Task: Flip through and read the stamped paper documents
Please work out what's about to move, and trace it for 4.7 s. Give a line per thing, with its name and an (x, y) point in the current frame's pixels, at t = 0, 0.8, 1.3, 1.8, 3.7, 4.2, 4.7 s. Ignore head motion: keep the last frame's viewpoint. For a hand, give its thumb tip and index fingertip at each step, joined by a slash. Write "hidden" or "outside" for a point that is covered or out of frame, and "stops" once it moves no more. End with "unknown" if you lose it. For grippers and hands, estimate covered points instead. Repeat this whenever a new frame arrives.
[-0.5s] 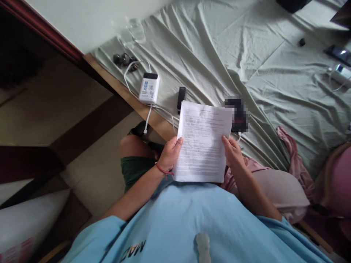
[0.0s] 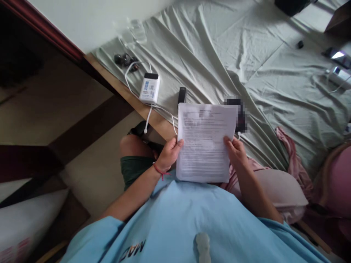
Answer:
stack of printed paper documents: (205, 142) (202, 144) (201, 144) (202, 144) (206, 130) (199, 128) (198, 128)
left hand: (184, 139)/(187, 139) (181, 109)/(183, 105) (174, 115)/(175, 111) (175, 118)/(178, 109) (170, 123)/(184, 134) (177, 130)/(175, 139) (176, 129)/(174, 139)
right hand: (225, 138)/(218, 138) (225, 136)/(218, 136) (218, 132)/(217, 136) (217, 131)/(217, 135) (231, 126)/(224, 126) (226, 128)/(224, 131) (220, 132)/(222, 136)

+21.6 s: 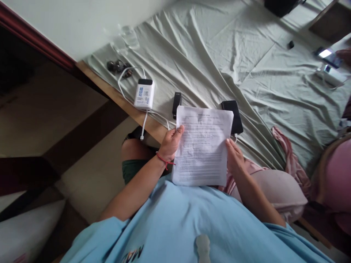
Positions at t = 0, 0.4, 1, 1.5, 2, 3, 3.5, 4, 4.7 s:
stack of printed paper documents: (202, 146) (199, 144) (198, 148) (203, 141) (198, 148) (201, 138) (205, 149) (201, 149) (200, 146)
left hand: (185, 125)/(187, 133) (190, 130)/(191, 131) (188, 130)/(191, 136) (181, 127)/(187, 129) (179, 105)/(185, 101) (187, 117)/(190, 120) (189, 132)/(189, 138) (175, 131)/(171, 129) (180, 105)/(171, 108)

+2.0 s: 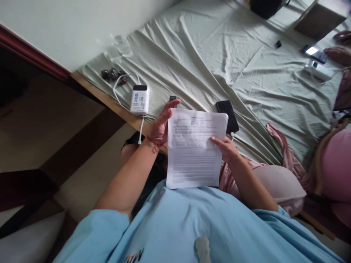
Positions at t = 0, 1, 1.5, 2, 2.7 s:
stack of printed paper documents: (196, 148) (197, 139) (202, 149) (198, 149) (198, 147)
left hand: (173, 108)/(179, 104) (182, 119)/(185, 122) (185, 134)/(186, 140) (172, 134)/(168, 132) (176, 108)/(167, 111)
right hand: (211, 138)/(209, 138) (216, 127)/(214, 132) (220, 134)/(220, 140) (210, 132)/(212, 138) (211, 131)/(211, 137)

